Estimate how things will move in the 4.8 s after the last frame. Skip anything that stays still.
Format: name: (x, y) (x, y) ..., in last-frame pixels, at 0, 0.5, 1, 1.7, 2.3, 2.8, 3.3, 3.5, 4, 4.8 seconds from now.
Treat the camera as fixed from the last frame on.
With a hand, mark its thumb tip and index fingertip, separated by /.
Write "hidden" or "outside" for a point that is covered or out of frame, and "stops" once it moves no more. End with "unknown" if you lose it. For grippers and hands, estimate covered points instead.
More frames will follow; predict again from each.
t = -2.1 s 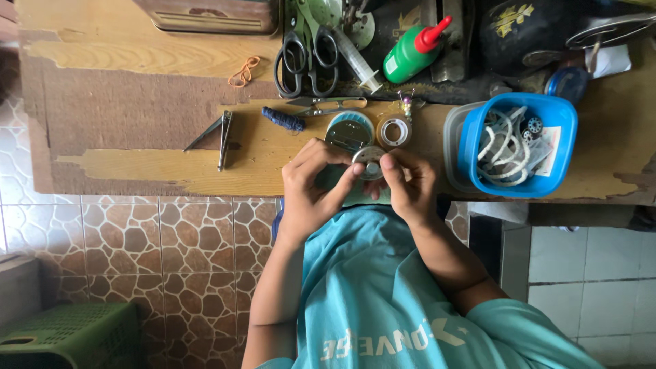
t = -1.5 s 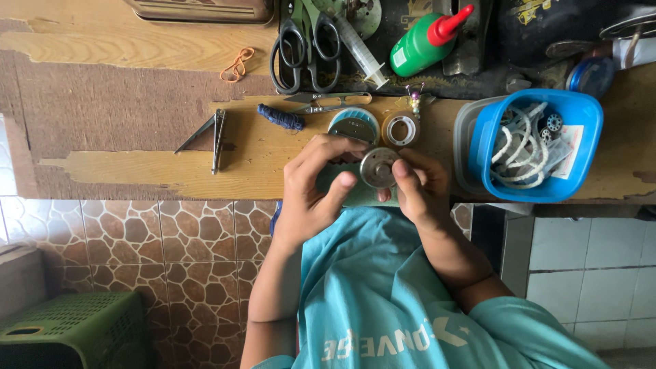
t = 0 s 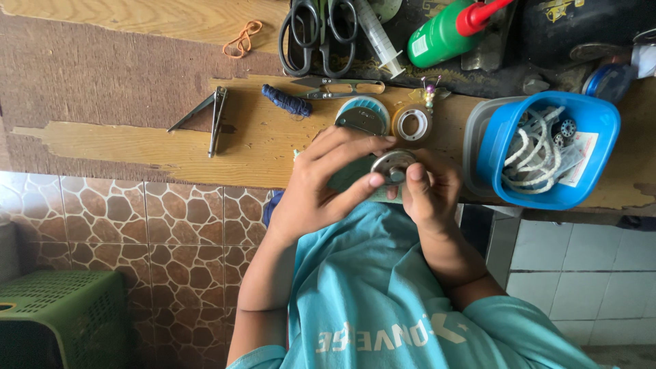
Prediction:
round metal disc knob: (394, 166) (386, 167) (381, 164) (375, 158) (364, 154) (378, 166) (384, 161) (378, 163) (383, 161) (397, 159)
left hand: (384, 181)/(384, 142) (390, 199)/(384, 144) (385, 191)/(377, 138) (386, 188)/(373, 135) (379, 185)/(366, 133) (379, 195)/(373, 148) (367, 174)/(366, 160) (366, 168)/(365, 156) (371, 176)/(363, 161) (383, 190)/(385, 149)
right hand: (417, 171)/(392, 161) (410, 167)/(392, 161) (410, 170)/(398, 185) (401, 169)/(397, 156) (383, 172)/(386, 135) (381, 177)/(393, 155) (383, 169)/(390, 159) (368, 179)/(400, 143) (376, 176)/(397, 133) (389, 178)/(403, 126)

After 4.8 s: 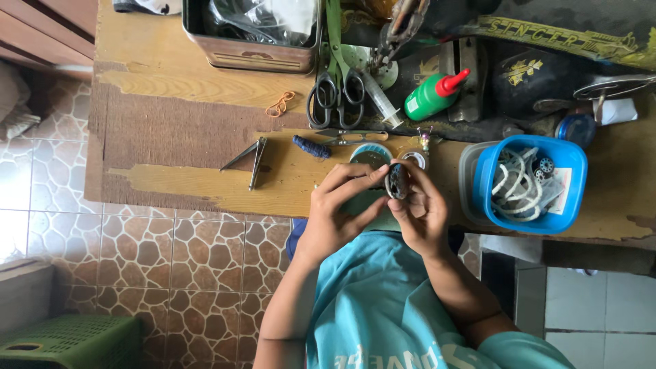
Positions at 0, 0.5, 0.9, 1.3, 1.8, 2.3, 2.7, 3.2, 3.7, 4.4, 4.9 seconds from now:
round metal disc knob: (397, 181) (387, 184) (389, 184) (390, 183) (392, 183) (389, 187) (388, 194) (386, 194) (391, 196) (380, 180) (379, 180)
left hand: (385, 204)/(385, 168) (389, 204)/(371, 170) (390, 202)/(374, 165) (389, 203)/(378, 164) (373, 188)/(377, 167) (377, 194)/(376, 172) (378, 198)/(375, 178) (375, 193)/(376, 177) (392, 222)/(386, 178) (387, 203)/(380, 159) (387, 204)/(380, 158)
right hand: (392, 199)/(402, 159) (385, 204)/(388, 165) (392, 205)/(386, 166) (389, 205)/(389, 165) (383, 207)/(396, 167) (376, 210)/(400, 174) (373, 214)/(399, 181) (372, 216)/(401, 178) (374, 217)/(401, 181) (382, 204)/(393, 172) (391, 199)/(393, 177)

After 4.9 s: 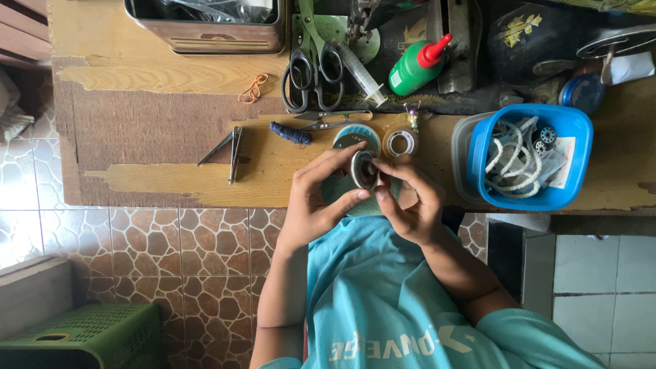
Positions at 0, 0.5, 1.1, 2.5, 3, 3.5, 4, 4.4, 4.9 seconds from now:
left hand: (373, 196)/(362, 146) (371, 199)/(362, 149) (373, 195)/(354, 147) (364, 190)/(350, 152) (360, 183)/(352, 144) (367, 187)/(363, 147) (373, 191)/(361, 142) (371, 190)/(360, 147) (365, 189)/(349, 149)
right hand: (379, 188)/(380, 164) (387, 185)/(382, 165) (381, 181)/(381, 154) (382, 181)/(375, 149) (375, 183)/(375, 155) (393, 173)/(383, 172) (390, 174)/(376, 173) (389, 176)/(376, 178) (390, 181)/(380, 183)

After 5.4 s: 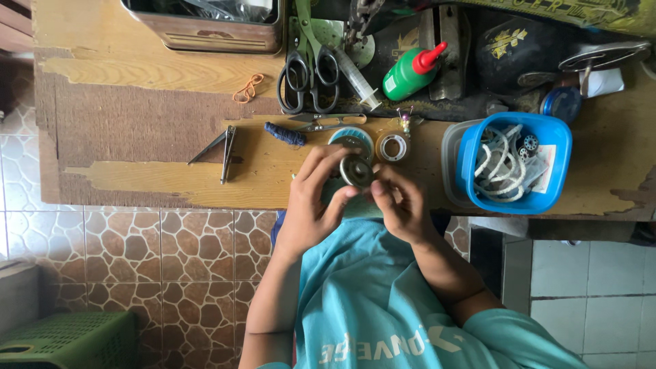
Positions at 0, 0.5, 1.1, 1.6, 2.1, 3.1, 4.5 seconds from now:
round metal disc knob: (356, 171) (346, 160) (330, 154) (362, 163) (381, 166) (376, 167) (382, 130)
left hand: (361, 188)/(349, 151) (351, 180)/(335, 137) (336, 169)/(318, 123) (359, 184)/(335, 138) (377, 192)/(351, 148) (381, 195)/(367, 146) (333, 172)/(320, 146)
right hand: (374, 184)/(372, 192) (366, 186)/(395, 133) (360, 190)/(360, 155) (373, 182)/(375, 177) (393, 171)/(387, 176) (393, 171)/(388, 178) (374, 152)/(387, 107)

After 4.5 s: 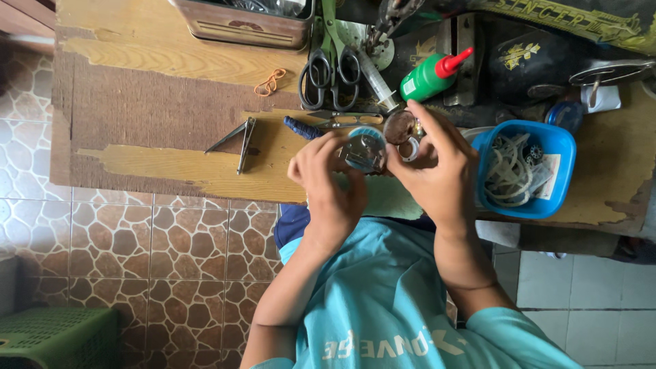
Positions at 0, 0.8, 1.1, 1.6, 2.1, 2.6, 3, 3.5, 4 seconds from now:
round metal disc knob: (402, 128) (376, 159) (376, 157) (370, 148) stops
metal nail clipper: (244, 144) (244, 144) (244, 144) (252, 146) (306, 143) (369, 164) (360, 160) (341, 174) (335, 173)
left hand: (348, 168)/(342, 139) (359, 167)/(355, 154) (335, 164)/(330, 146) (262, 149)/(234, 134) (310, 160)/(280, 141) (353, 188)/(349, 177) (350, 188)/(352, 179) (326, 166)/(314, 165) (302, 164)/(300, 166)
right hand: (391, 150)/(409, 106) (367, 169)/(376, 137) (367, 166)/(376, 138) (354, 183)/(355, 165) (342, 192)/(340, 175) (370, 170)/(357, 159) (363, 172)/(360, 177) (362, 189)/(353, 176) (373, 188)/(367, 168)

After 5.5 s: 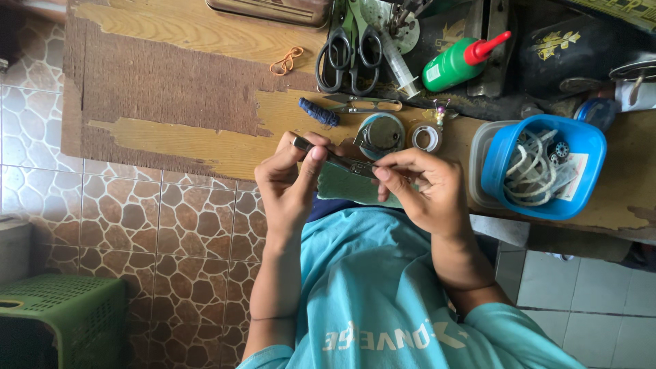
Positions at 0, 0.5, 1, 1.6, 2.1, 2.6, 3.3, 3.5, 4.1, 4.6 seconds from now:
metal nail clipper: (343, 162) (345, 168) (344, 175) (344, 172) (351, 173) (350, 165) (363, 173) (371, 169) (388, 161) (387, 136)
left hand: (322, 150)/(328, 146) (334, 152)/(338, 144) (343, 166)/(349, 168) (339, 157)/(348, 145) (332, 158)/(340, 154) (315, 173)/(320, 169) (355, 178)/(351, 136) (365, 184)/(369, 139) (385, 175)/(379, 135) (368, 155)/(363, 125)
right hand: (382, 171)/(379, 166) (378, 173)/(377, 173) (367, 198)/(363, 195) (386, 168)/(376, 180) (418, 142)/(403, 152) (423, 144)/(405, 146) (385, 155)/(376, 165) (382, 157)/(373, 169) (412, 151)/(402, 151) (423, 152)/(425, 141)

